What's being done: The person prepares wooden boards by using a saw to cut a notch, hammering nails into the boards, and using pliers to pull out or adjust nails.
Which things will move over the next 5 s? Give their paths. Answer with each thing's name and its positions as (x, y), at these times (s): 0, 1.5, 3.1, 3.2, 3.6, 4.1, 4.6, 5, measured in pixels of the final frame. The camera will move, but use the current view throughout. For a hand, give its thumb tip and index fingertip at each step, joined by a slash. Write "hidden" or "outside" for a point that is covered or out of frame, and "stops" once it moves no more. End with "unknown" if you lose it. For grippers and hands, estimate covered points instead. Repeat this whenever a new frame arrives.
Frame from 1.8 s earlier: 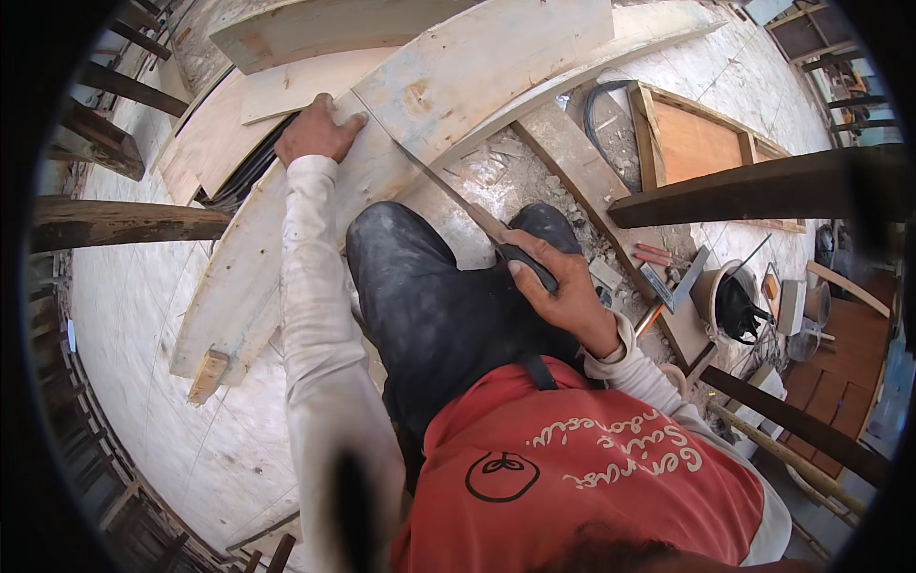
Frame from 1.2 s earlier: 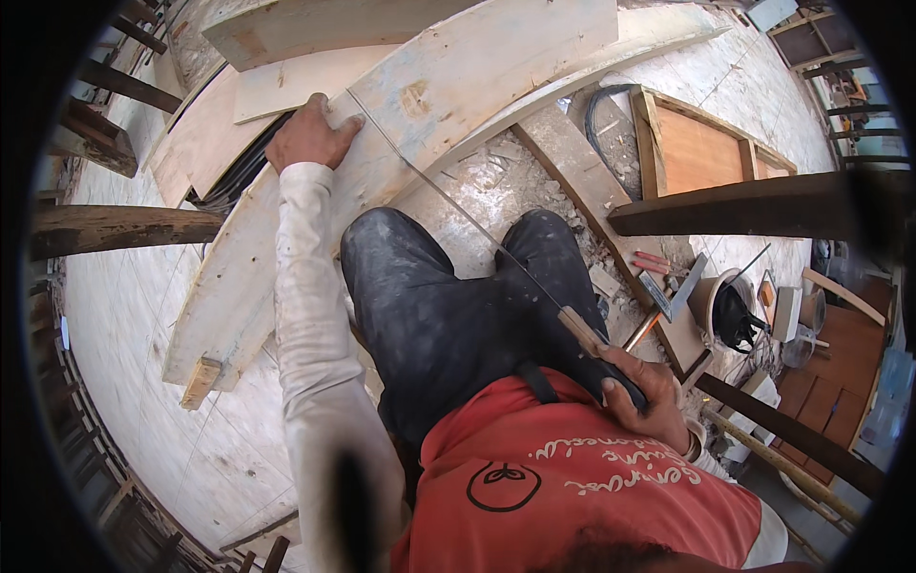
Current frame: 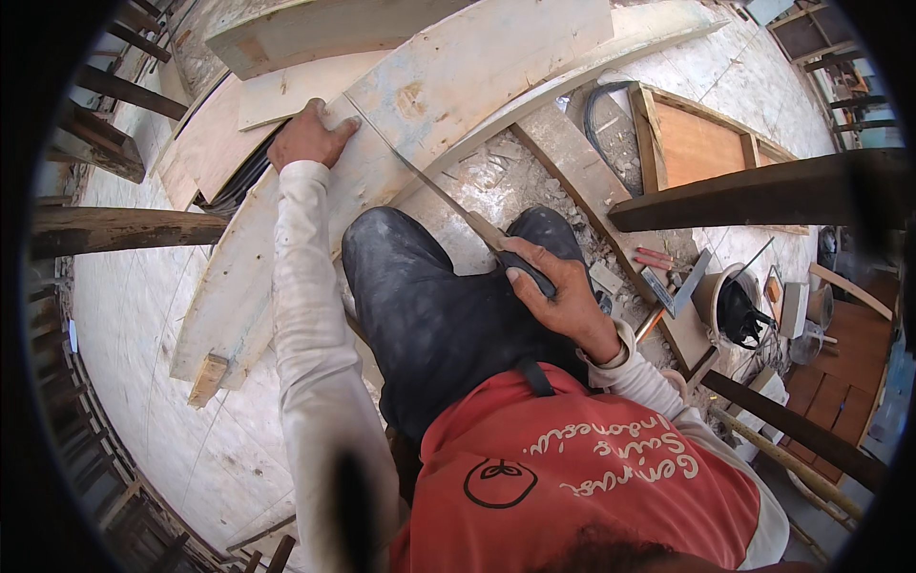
hand saw: (477, 223) (466, 213) (633, 302) (634, 307) (638, 374) (652, 375) (655, 266) (638, 257)
short plywood board with nails: (484, 67) (484, 67) (484, 67) (484, 67) (484, 67) (484, 67) (535, 83) (565, 105)
plywood board with wood block: (255, 265) (254, 357) (373, 370) (378, 364) (412, 324) (412, 336) (412, 348) (412, 348)
left hand: (355, 124)/(315, 106) (346, 117)/(307, 100) (351, 229)/(331, 227) (354, 227)/(334, 225) (359, 233)/(346, 238) (396, 122)/(383, 124) (381, 115)/(371, 107) (405, 122)/(408, 119)
right hand: (525, 286)/(521, 250) (510, 267)/(502, 233) (679, 381)/(670, 353) (678, 386)/(668, 360) (662, 438)/(659, 417) (645, 448)/(648, 426) (608, 303)/(613, 286) (629, 317)/(645, 315)

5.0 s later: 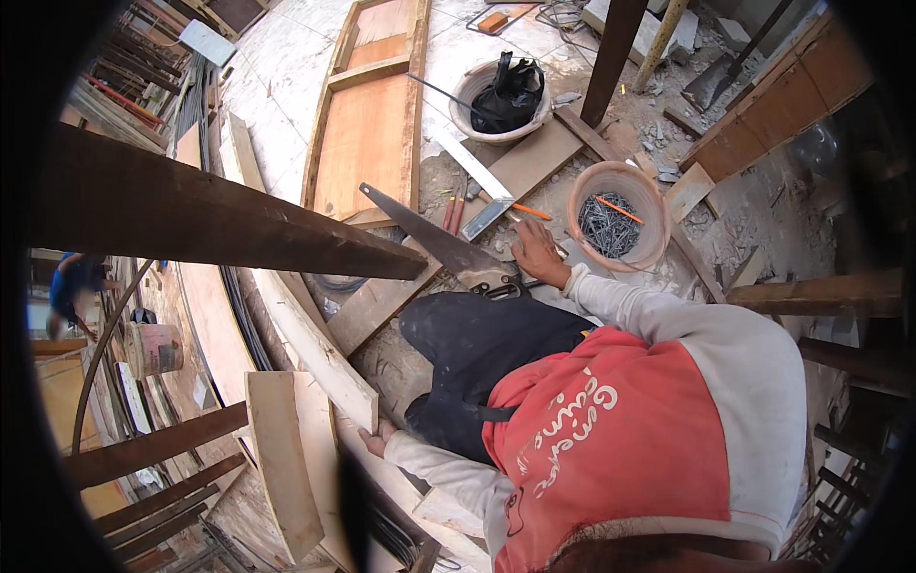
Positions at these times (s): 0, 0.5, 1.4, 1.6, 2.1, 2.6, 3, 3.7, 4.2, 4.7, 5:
short plywood board with nails: (318, 351) (351, 338) (365, 344) (367, 341) (365, 334) (369, 332) (363, 330) (363, 333) (369, 327) (368, 327) (367, 342)
wooden-handled hammer: (515, 219) (535, 205) (414, 340) (405, 370) (390, 433) (385, 427) (395, 419) (326, 408) (329, 384) (340, 370) (293, 337)
left hand: (354, 429)/(354, 422) (415, 423)/(388, 421) (413, 410)/(406, 393) (417, 407)/(410, 389) (419, 399)/(413, 383) (421, 398)/(413, 383) (423, 395)/(417, 380) (417, 397)/(410, 384) (419, 392)/(413, 381) (418, 395)/(413, 385) (428, 409)/(421, 397)
right hand: (515, 245)/(515, 224) (534, 234)/(543, 228) (500, 322)/(497, 315) (489, 336)/(479, 322) (453, 377)/(430, 358) (450, 372)/(433, 356) (465, 366)/(436, 350) (379, 350)/(348, 340) (383, 327)/(356, 319) (404, 321)/(376, 310) (369, 313)/(353, 288)

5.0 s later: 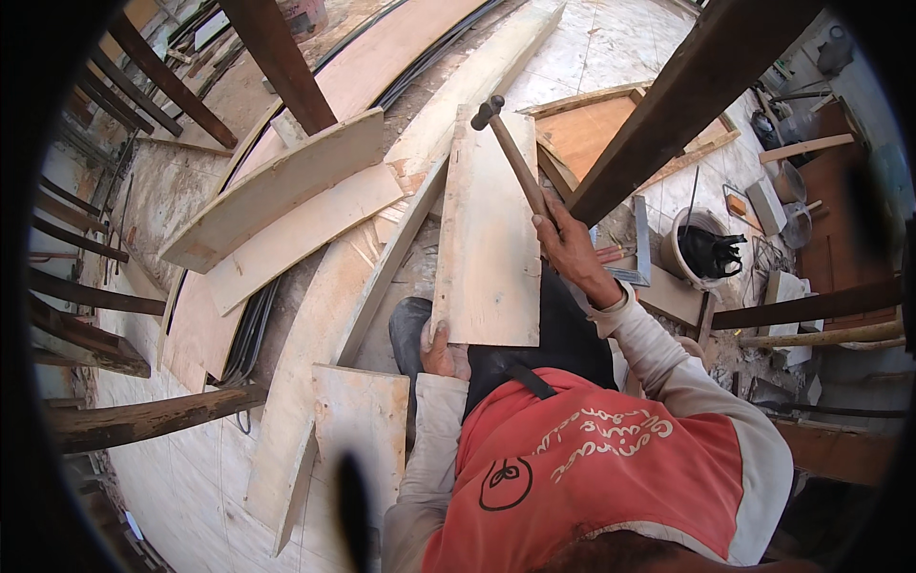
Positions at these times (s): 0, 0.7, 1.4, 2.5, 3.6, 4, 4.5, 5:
short plywood board with nails: (490, 229) (484, 229) (481, 230) (435, 204) (437, 205) (434, 185) (461, 134) (484, 77)
wooden-handled hammer: (514, 155) (474, 146) (488, 177) (515, 176) (514, 174) (531, 239) (560, 256) (560, 256)
metal try square: (641, 251) (641, 251) (641, 251) (641, 251) (641, 251) (641, 251) (641, 251) (622, 274)
left hand: (441, 321)/(440, 307) (439, 323)/(438, 313) (430, 326)/(428, 318) (404, 305)/(397, 295) (405, 303)/(397, 297) (378, 245)/(354, 234) (415, 158)/(408, 145) (355, 3)/(300, 12)
right hand: (536, 222)/(541, 194) (499, 188)/(501, 177) (509, 228)/(508, 210) (528, 232)/(528, 213) (522, 225)/(527, 204) (544, 275)/(540, 257) (607, 274)/(609, 265) (598, 244)/(614, 245)

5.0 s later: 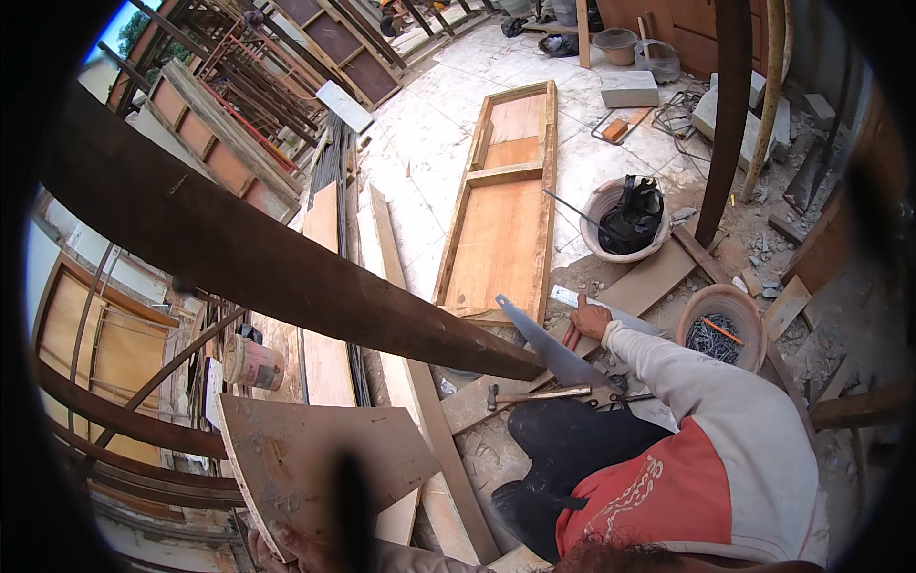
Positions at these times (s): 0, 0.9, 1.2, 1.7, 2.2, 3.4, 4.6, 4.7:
short plywood board with nails: (326, 466) (426, 469) (420, 472) (412, 503) (400, 517) (398, 509) (407, 494) (405, 499)
red-handled pliers: (575, 329) (603, 281) (607, 368) (556, 455) (479, 491) (470, 492) (492, 483) (489, 493)
metal try square: (608, 311) (628, 305) stops
left hand: (270, 524)/(263, 523) (377, 508)/(361, 503) (379, 512)/(364, 499) (376, 541)/(368, 527) (383, 554)/(373, 528) (407, 528)/(391, 521) (415, 509)/(406, 506) (412, 519)/(405, 515)
right hand: (570, 317)/(582, 298) (601, 287)/(602, 268) (597, 386)/(582, 387) (583, 470)/(574, 463) (516, 479)/(481, 476) (508, 468)/(495, 456) (514, 492)/(503, 473) (522, 498)/(508, 478)

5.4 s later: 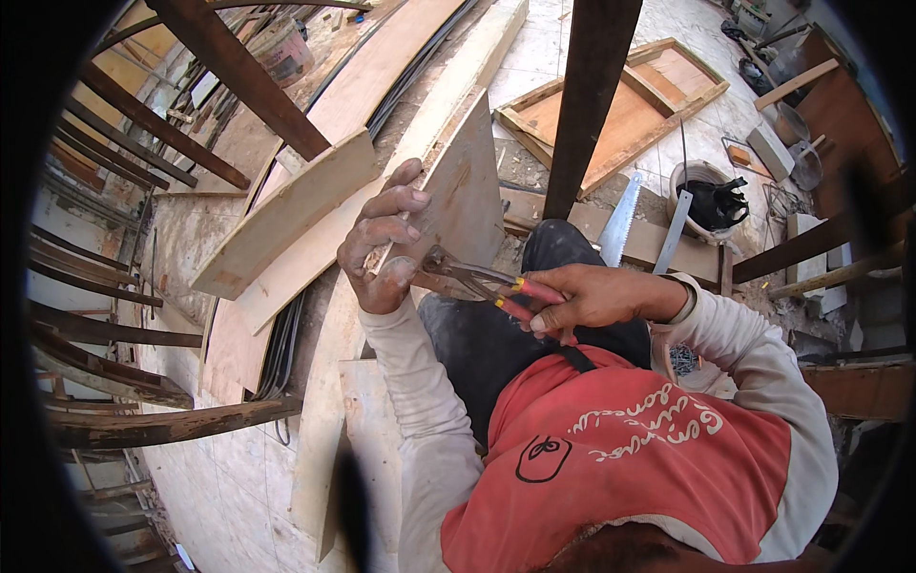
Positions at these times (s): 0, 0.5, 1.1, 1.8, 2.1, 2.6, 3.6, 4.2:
short plywood board with nails: (458, 193) (469, 190) (437, 192) (482, 181) (487, 172) (424, 182) (437, 169) (437, 149)
red-handled pliers: (497, 288) (509, 282) (456, 301) (504, 288) (504, 294) (565, 306) (494, 274) (472, 257)
left hand: (413, 269)/(415, 236) (434, 261)/(438, 228) (376, 255)/(386, 222) (417, 183)/(412, 170) (422, 166)/(418, 155) (329, 168)/(335, 161) (375, 126)/(372, 130) (389, 95)/(375, 106)
right hand: (535, 325)/(518, 313) (547, 321)/(536, 309) (465, 342)/(472, 335) (548, 322)/(547, 308) (548, 337)/(535, 355) (578, 329)/(572, 328) (526, 296)/(514, 258) (487, 262)/(486, 251)

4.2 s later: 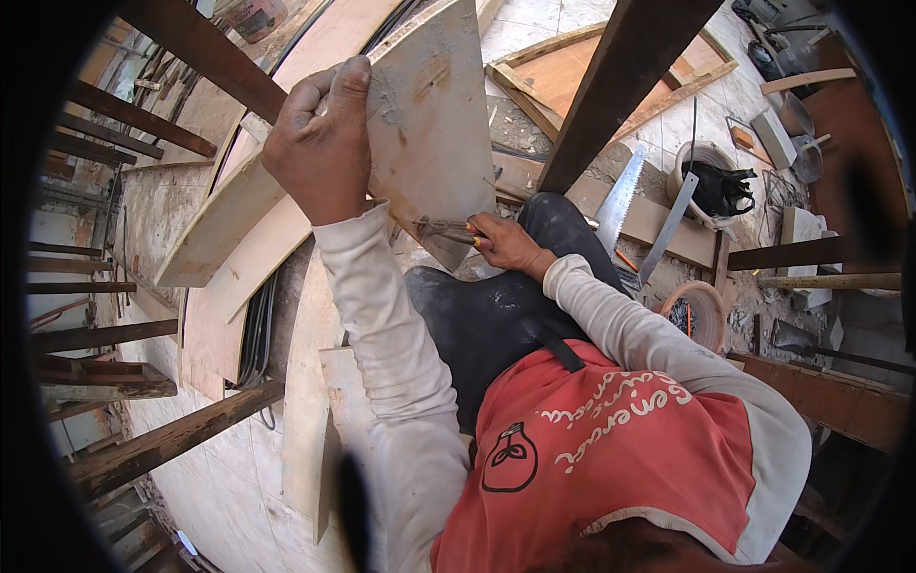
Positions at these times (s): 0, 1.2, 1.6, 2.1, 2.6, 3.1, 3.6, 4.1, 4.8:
short plywood board with nails: (426, 129) (304, 125) (308, 202) (340, 201) (299, 209) (263, 230) (252, 260) (251, 285) (246, 258)
red-handled pliers: (458, 233) (517, 264) (463, 307) (452, 287) (439, 295) (519, 288) (485, 278) (480, 289) (405, 281)
left hand: (362, 59)/(344, 73) (212, 77)/(198, 76) (229, 133)/(217, 143) (268, 107)/(245, 134) (236, 160)/(223, 159) (188, 234)/(186, 228) (176, 362)/(165, 318) (183, 398)/(166, 347) (199, 337)/(176, 310)
right hand: (475, 240)/(474, 226) (559, 288)/(529, 251) (502, 319)/(465, 297) (498, 293)/(464, 269) (461, 302)/(461, 287) (537, 312)/(537, 298) (506, 307)/(476, 281) (508, 317)/(484, 315) (403, 308)/(410, 305)

